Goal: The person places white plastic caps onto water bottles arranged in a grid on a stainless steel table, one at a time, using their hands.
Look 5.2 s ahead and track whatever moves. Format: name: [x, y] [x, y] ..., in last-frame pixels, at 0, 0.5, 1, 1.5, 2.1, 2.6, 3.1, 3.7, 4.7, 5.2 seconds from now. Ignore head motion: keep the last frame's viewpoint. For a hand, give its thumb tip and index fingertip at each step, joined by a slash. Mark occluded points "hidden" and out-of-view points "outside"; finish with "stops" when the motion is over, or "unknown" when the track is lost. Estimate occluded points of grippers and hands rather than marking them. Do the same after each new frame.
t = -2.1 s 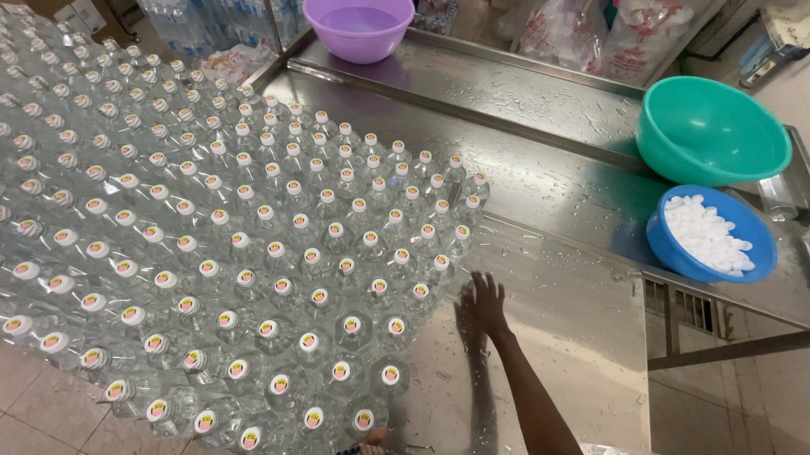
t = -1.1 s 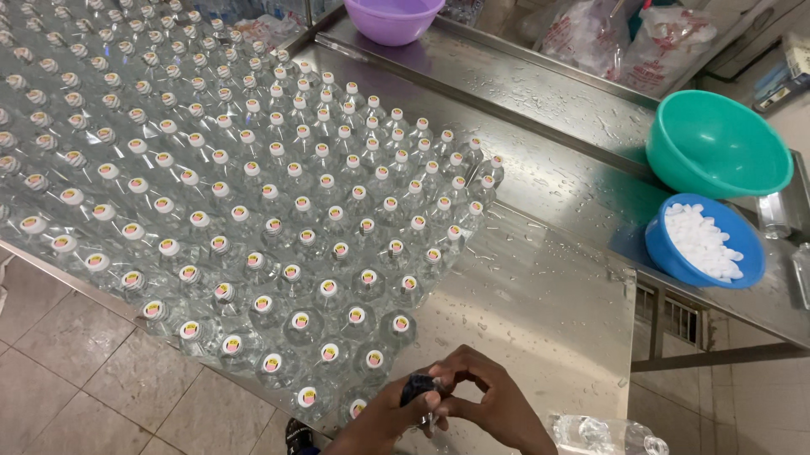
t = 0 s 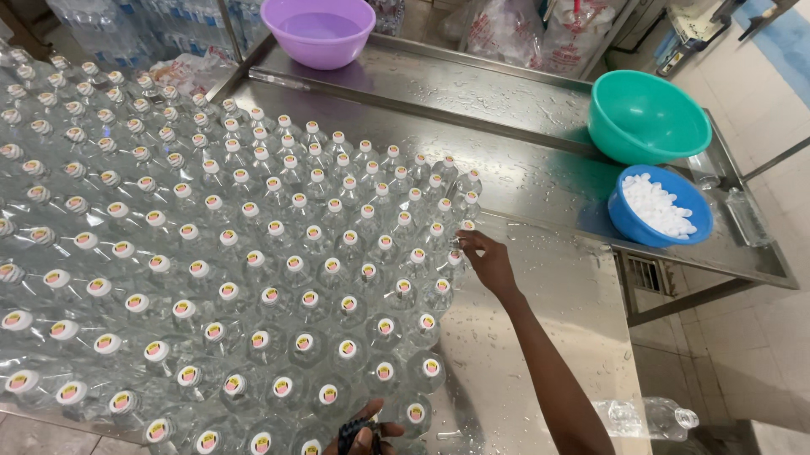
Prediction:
bundle of black-printed plastic seal sleeves: [359, 437] [364, 434] [364, 435] [369, 436] [389, 431] [378, 426] [357, 437] [352, 439] [355, 436] [380, 422]
clear plastic cap seal sleeve: hidden hidden hidden hidden hidden [386, 399] [416, 239] [419, 252] stops
left hand: [362, 430]/[376, 404] [372, 424]/[383, 402] [371, 422]/[383, 402] [377, 421]/[389, 402] [402, 415]/[419, 415] [384, 412]/[402, 398] [355, 420]/[374, 400] [352, 421]/[371, 403] [354, 417]/[374, 401] [387, 406]/[412, 410]
right hand: [464, 242]/[457, 233] [452, 263]/[463, 260] [453, 265]/[462, 250] [452, 265]/[447, 252] [400, 424]/[388, 411] [393, 390]/[380, 381] [418, 237]/[409, 226] [414, 262]/[418, 257] [419, 267]/[409, 252] [393, 414]/[379, 402]

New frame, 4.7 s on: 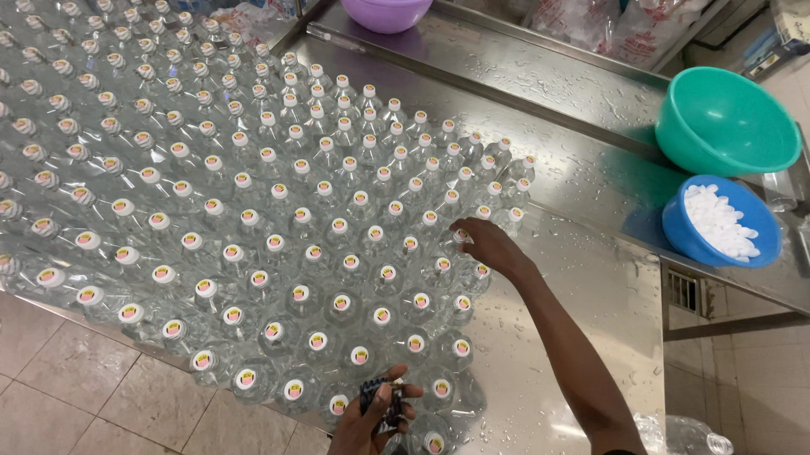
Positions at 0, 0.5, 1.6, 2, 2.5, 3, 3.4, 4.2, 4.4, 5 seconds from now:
bundle of black-printed plastic seal sleeves: [381, 401] [407, 393] [386, 402] [390, 402] [396, 390] [415, 382] [407, 383] [348, 397] [344, 399] [368, 385]
clear plastic cap seal sleeve: hidden [416, 374] [518, 206] [517, 215] stops
clear plastic cap seal sleeve: hidden hidden hidden hidden hidden [429, 368] [420, 366] [428, 207] [428, 215] [428, 218]
left hand: [382, 383]/[401, 371] [417, 378]/[438, 387] [383, 383]/[404, 370] [389, 383]/[410, 370] [394, 376]/[411, 356] [427, 376]/[443, 379] [420, 382]/[438, 378] [348, 384]/[365, 365] [344, 382]/[363, 365] [370, 371]/[387, 353]
right hand: [461, 249]/[452, 232] [427, 388]/[415, 375] [522, 204]/[514, 195] [511, 218]/[522, 211] [505, 226]/[515, 200] [435, 378]/[421, 360] [421, 375]/[414, 364] [424, 200]/[420, 196] [425, 216]/[426, 210] [406, 266]/[410, 252]

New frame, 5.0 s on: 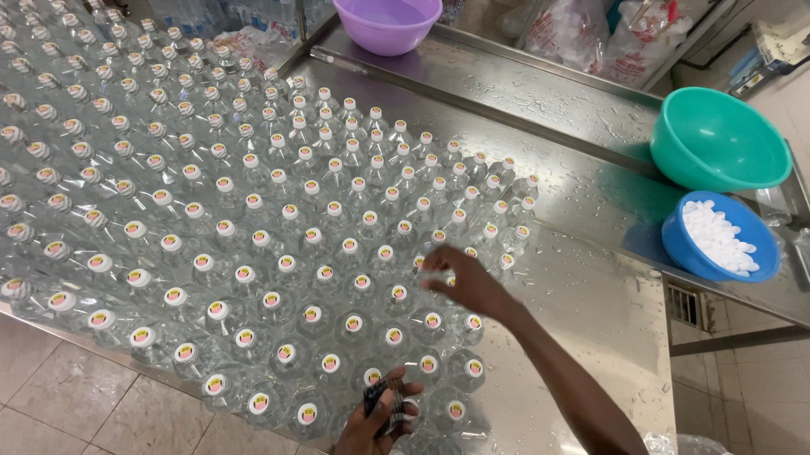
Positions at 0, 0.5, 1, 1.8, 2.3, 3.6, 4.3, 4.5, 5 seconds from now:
bundle of black-printed plastic seal sleeves: [383, 406] [424, 408] [409, 413] [447, 371] [409, 398] [413, 395] [416, 404] [418, 405] [452, 391]
clear plastic cap seal sleeve: hidden [436, 392] [484, 266] [477, 325] [528, 190] [528, 205] stops
left hand: [387, 391]/[402, 373] [438, 403]/[454, 381] [414, 398]/[426, 383] [450, 361]/[465, 345] [411, 385]/[425, 370] [415, 380]/[427, 369] [415, 394]/[429, 379] [414, 398]/[430, 381] [452, 378]/[466, 361]
right hand: [422, 285]/[426, 271] [450, 395]/[445, 378] [505, 260]/[498, 248] [497, 322]/[476, 312] [540, 183]/[533, 179] [525, 214]/[529, 197] [554, 212]/[559, 205] [510, 271]/[521, 256] [559, 328]/[560, 307]

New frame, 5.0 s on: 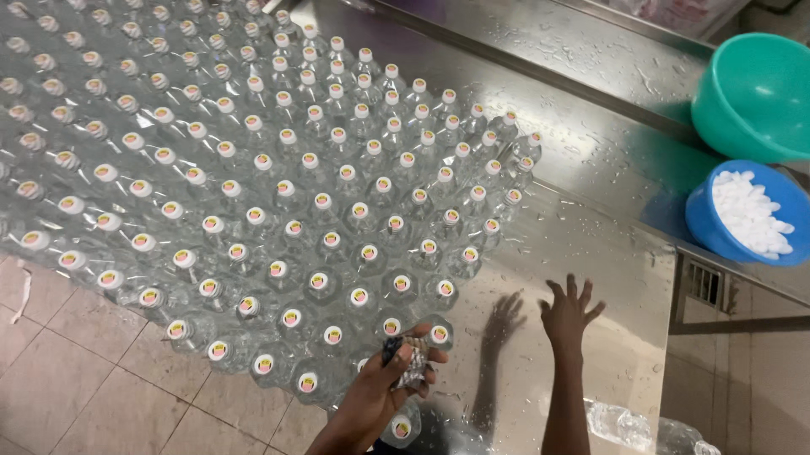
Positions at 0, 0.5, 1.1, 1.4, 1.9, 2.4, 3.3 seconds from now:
bundle of black-printed plastic seal sleeves: [405, 359] [440, 406] [335, 385] [244, 349] [225, 338] [244, 321] [227, 316]
clear plastic cap seal sleeve: hidden [460, 414] [409, 241] [360, 161] [356, 179] [327, 172] [327, 172]
left hand: [404, 347]/[427, 330] [455, 405]/[470, 407] [340, 372]/[369, 350] [243, 337]/[280, 323] [226, 327]/[269, 315] [243, 317]/[279, 298] [230, 312]/[263, 317]
right hand: [543, 303]/[548, 281] [454, 418]/[450, 388] [422, 240]/[422, 221] [369, 162]/[366, 156] [364, 190]/[371, 186] [311, 228]/[314, 219] [220, 297]/[221, 288]

